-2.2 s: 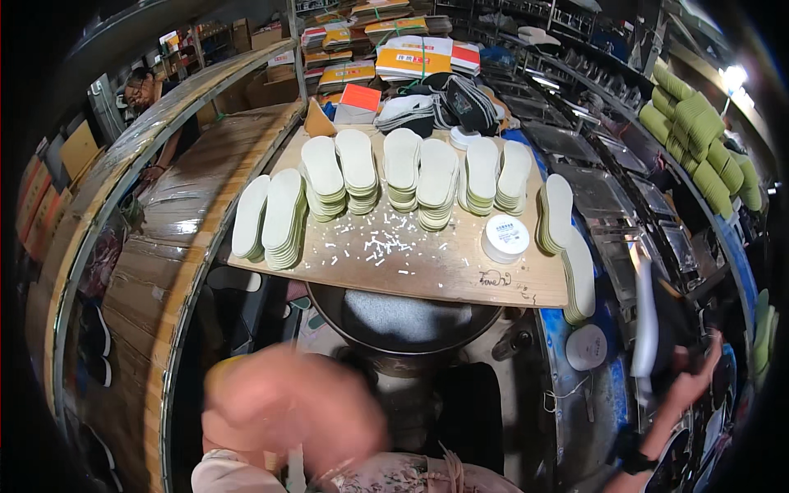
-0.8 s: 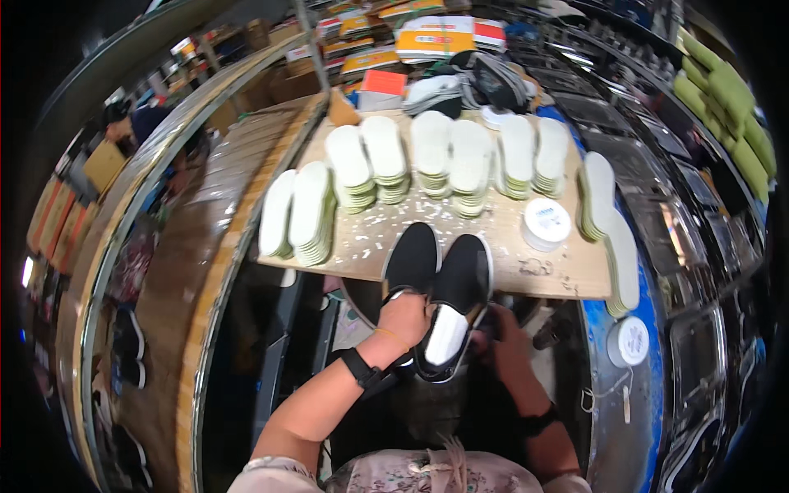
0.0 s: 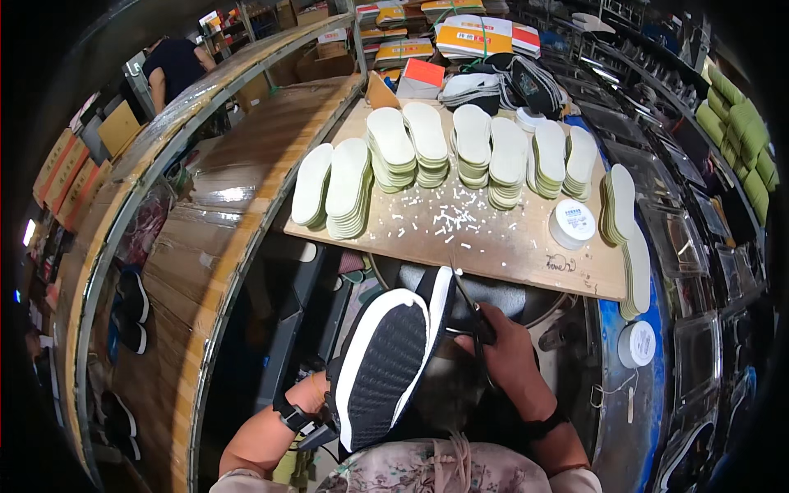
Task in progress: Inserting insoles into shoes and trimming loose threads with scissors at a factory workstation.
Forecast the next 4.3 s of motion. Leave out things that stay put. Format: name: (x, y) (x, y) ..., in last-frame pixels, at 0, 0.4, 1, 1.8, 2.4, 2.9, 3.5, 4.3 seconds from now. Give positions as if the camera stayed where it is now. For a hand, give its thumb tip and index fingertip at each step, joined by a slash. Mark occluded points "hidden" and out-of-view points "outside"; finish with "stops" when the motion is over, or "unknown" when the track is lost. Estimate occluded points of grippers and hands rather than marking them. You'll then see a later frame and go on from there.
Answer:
black slip-on shoe: (380, 366) (399, 355) (413, 351) (397, 305) (477, 295) stops
black slip-on shoe: (432, 302) (444, 276) (469, 276) (455, 308) (426, 273) (421, 285) stops
black-handled scissors: (475, 320) (482, 341) (507, 326) (633, 438) hidden hidden hidden (634, 438)
green and white insole: hidden hidden hidden hidden (553, 145) (547, 134) (486, 92) (364, 379)
green and white insole: hidden hidden hidden hidden (586, 149) (580, 145) (630, 153) (473, 367)
left hand: (390, 351)/(401, 349) (371, 363)/(388, 363) (404, 348)/(417, 351) (405, 321)/(412, 317) (454, 315)/(444, 300) (551, 188)/(548, 174) (467, 104)/(465, 106) (342, 410)/(326, 411)
right hand: (459, 342)/(481, 306) (462, 371)/(484, 328) (485, 352)/(509, 313) (632, 441)/(644, 433) (607, 277)/(609, 266) (575, 187)/(578, 177) (688, 206)/(692, 190) (490, 427)/(482, 410)

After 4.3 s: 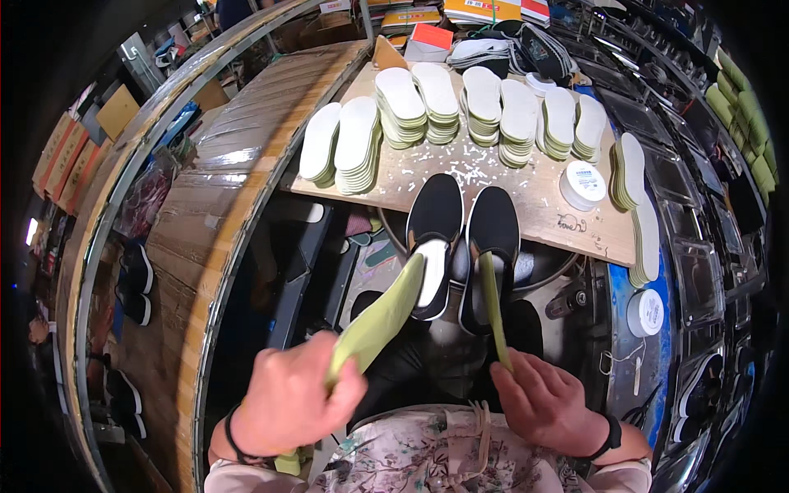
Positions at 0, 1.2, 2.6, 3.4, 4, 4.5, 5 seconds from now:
black slip-on shoe: (491, 253) (493, 236) hidden hidden (292, 56) stops
black slip-on shoe: (433, 240) (433, 237) hidden hidden (252, 83) stops
black slip-on shoe: hidden hidden (719, 257) (707, 326) (704, 277) (449, 231) (450, 218)
black slip-on shoe: hidden hidden (725, 275) (711, 351) (698, 323) (512, 227) (500, 238)
green and white insole: (380, 318) (432, 284) hidden hidden hidden hidden hidden
left hand: (353, 361)/(336, 363) (454, 279)/(445, 275) (603, 211)/(604, 190) (648, 317)/(661, 293) (475, 263)/(480, 229) (424, 243)/(416, 237) (472, 244)/(457, 242)
right hand: (507, 382)/(500, 362) (486, 295)/(485, 294) (596, 348)/(598, 338) (697, 355)/(711, 349) (712, 325)/(715, 326) (484, 314)/(491, 290) (627, 411)/(643, 406)

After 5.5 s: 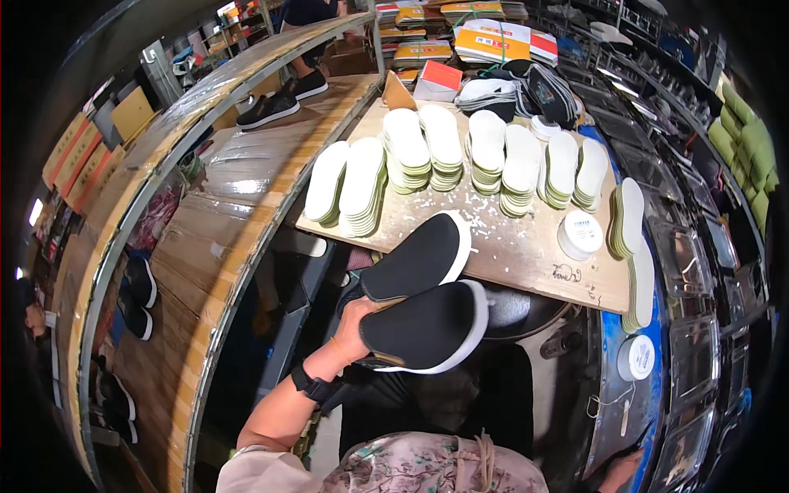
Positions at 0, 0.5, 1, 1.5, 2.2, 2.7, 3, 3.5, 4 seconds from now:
black slip-on shoe: (413, 259) (411, 304) (440, 324) (452, 278) (449, 313) (421, 270) (422, 293) stops
black slip-on shoe: (423, 327) (347, 322) (386, 373) (407, 357) (408, 299) (471, 293) stops
black-handled scissors: (626, 456) (575, 378) (470, 326) (476, 337) (625, 455) hidden hidden hidden hidden
green and white insole: hidden hidden hidden hidden hidden (407, 133) (394, 125) (396, 132) (341, 228)
green and white insole: hidden hidden hidden hidden hidden (441, 133) (441, 133) (439, 133) (559, 258)
left hand: (395, 321)/(402, 303) (373, 349)/(381, 319) (390, 372)/(405, 345) (413, 359)/(419, 334) (418, 329)/(418, 315) (439, 292)/(431, 284) (427, 165)/(416, 149) (418, 157)/(410, 156) (262, 224)/(282, 226)
right hand: (629, 460)/(648, 448) (585, 374)/(581, 357) (452, 345)/(473, 314) (458, 363)/(482, 322) (633, 440)/(644, 441) (570, 267)/(571, 259) (477, 179)/(478, 168) (456, 162)/(455, 160) (657, 250)/(657, 239)

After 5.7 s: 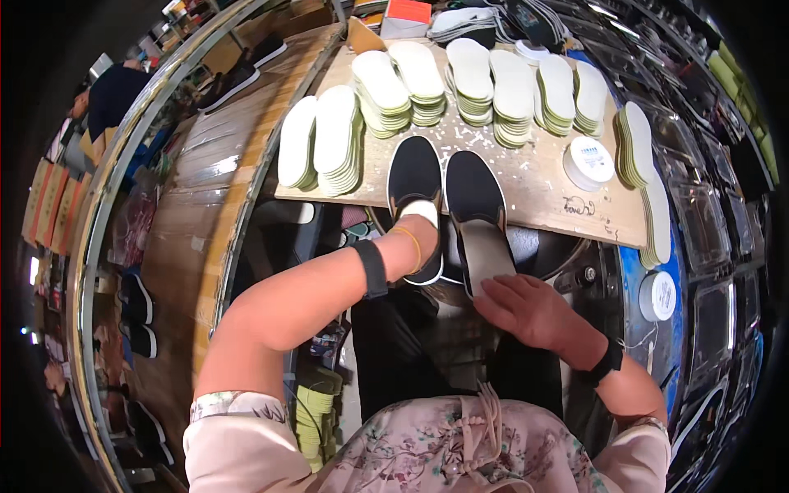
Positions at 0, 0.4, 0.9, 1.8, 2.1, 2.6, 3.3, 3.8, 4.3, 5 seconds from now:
black slip-on shoe: (415, 203) (416, 203) (414, 205) (414, 204) (426, 210) (345, 220) (198, 160) (206, 135) stops
black slip-on shoe: (477, 216) (476, 209) (475, 211) (476, 208) (481, 202) (391, 189) (215, 122) (250, 95) stops
green and white insole: (419, 216) (421, 217) (421, 239) (422, 243) (434, 236) hidden hidden hidden hidden hidden
green and white insole: (488, 256) (485, 229) (477, 223) (480, 218) hidden hidden hidden hidden hidden hidden
left hand: (412, 250)/(414, 245) (408, 262)/(414, 252) (435, 212)/(434, 216) (433, 215)/(432, 213) (481, 233)/(460, 216) (341, 202)/(341, 197) (189, 123)/(181, 120) (351, 134)/(322, 116) (286, 74)/(280, 75) (254, 74)/(243, 75)
right hand: (500, 316)/(483, 301) (485, 272)/(481, 270) (487, 264)/(480, 244) (485, 257)/(476, 233) (503, 254)/(492, 225) (598, 284)/(598, 262) (542, 284)/(538, 265) (477, 265)/(473, 249) (478, 282)/(483, 277) (440, 249)/(440, 244)

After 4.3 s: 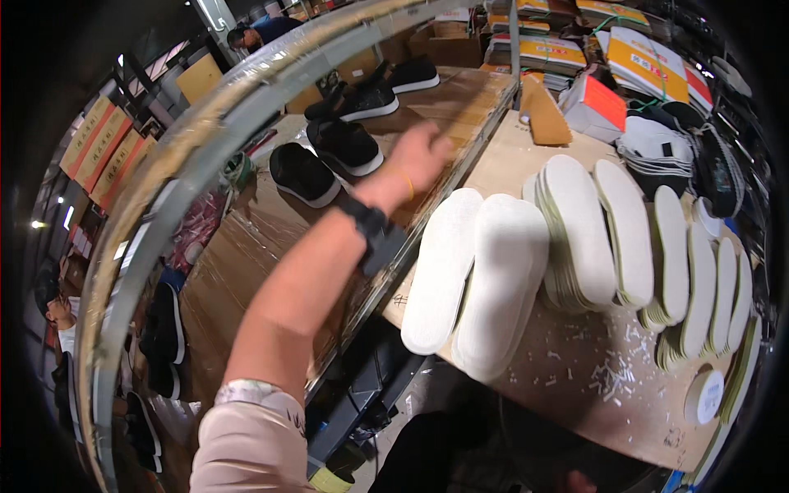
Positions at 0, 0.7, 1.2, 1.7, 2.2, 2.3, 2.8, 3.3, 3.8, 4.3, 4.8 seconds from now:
black slip-on shoe: (357, 102) (353, 99) (595, 182) outside (564, 477) (562, 473) (555, 466) (566, 471) (557, 481) (551, 476) (545, 473)
round white jar lid: (708, 397) (708, 397) (708, 397) (708, 397) (707, 377) (723, 375) (667, 422) stops
round yellow sponge: hidden hidden hidden hidden hidden hidden hidden (705, 380) (602, 478) (587, 464) (582, 459)
left hand: (442, 140)/(431, 133) (387, 103)/(372, 97) (595, 222)/(592, 177) outside (594, 454)/(594, 447) (588, 453)/(591, 444) (573, 463)/(578, 442) (577, 462)/(585, 444) (572, 473)/(580, 454) (573, 462)/(579, 447) (568, 461)/(571, 447)
right hand: (554, 480)/(561, 477) (535, 425)/(536, 418) (539, 474)/(537, 463) (682, 438)/(712, 412) (691, 390)/(723, 356) (708, 387)/(739, 358) (673, 419)/(691, 395) (705, 383)/(704, 380) (603, 476)/(609, 470) (589, 454)/(589, 449) (583, 449)/(584, 448)

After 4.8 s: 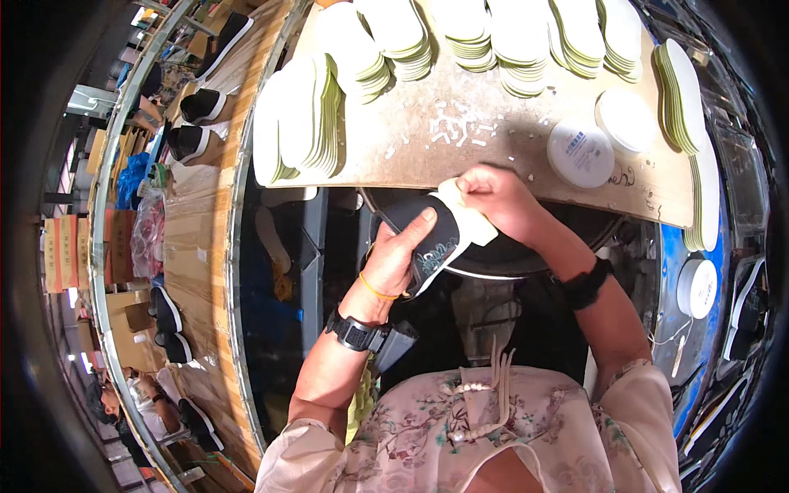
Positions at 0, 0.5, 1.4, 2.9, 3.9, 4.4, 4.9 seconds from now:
black slip-on shoe: (425, 237) (428, 236) (415, 238) (399, 248) (234, 37) (224, 50) (224, 50)
round yellow sponge: (469, 212) (472, 217) (464, 224) (466, 229) (543, 211) (658, 141) (641, 119)
left hand: (432, 212)/(439, 200) (432, 208)/(442, 200) (422, 211)/(433, 199) (386, 234)/(405, 215) (253, 36)/(244, 38) (436, 158)/(446, 135) (469, 226)/(463, 221)
right hand: (458, 199)/(460, 198) (459, 196)/(462, 193) (460, 215)/(460, 208) (468, 221)/(473, 203) (545, 189)/(552, 182) (659, 142)/(665, 131) (567, 186)/(577, 128)

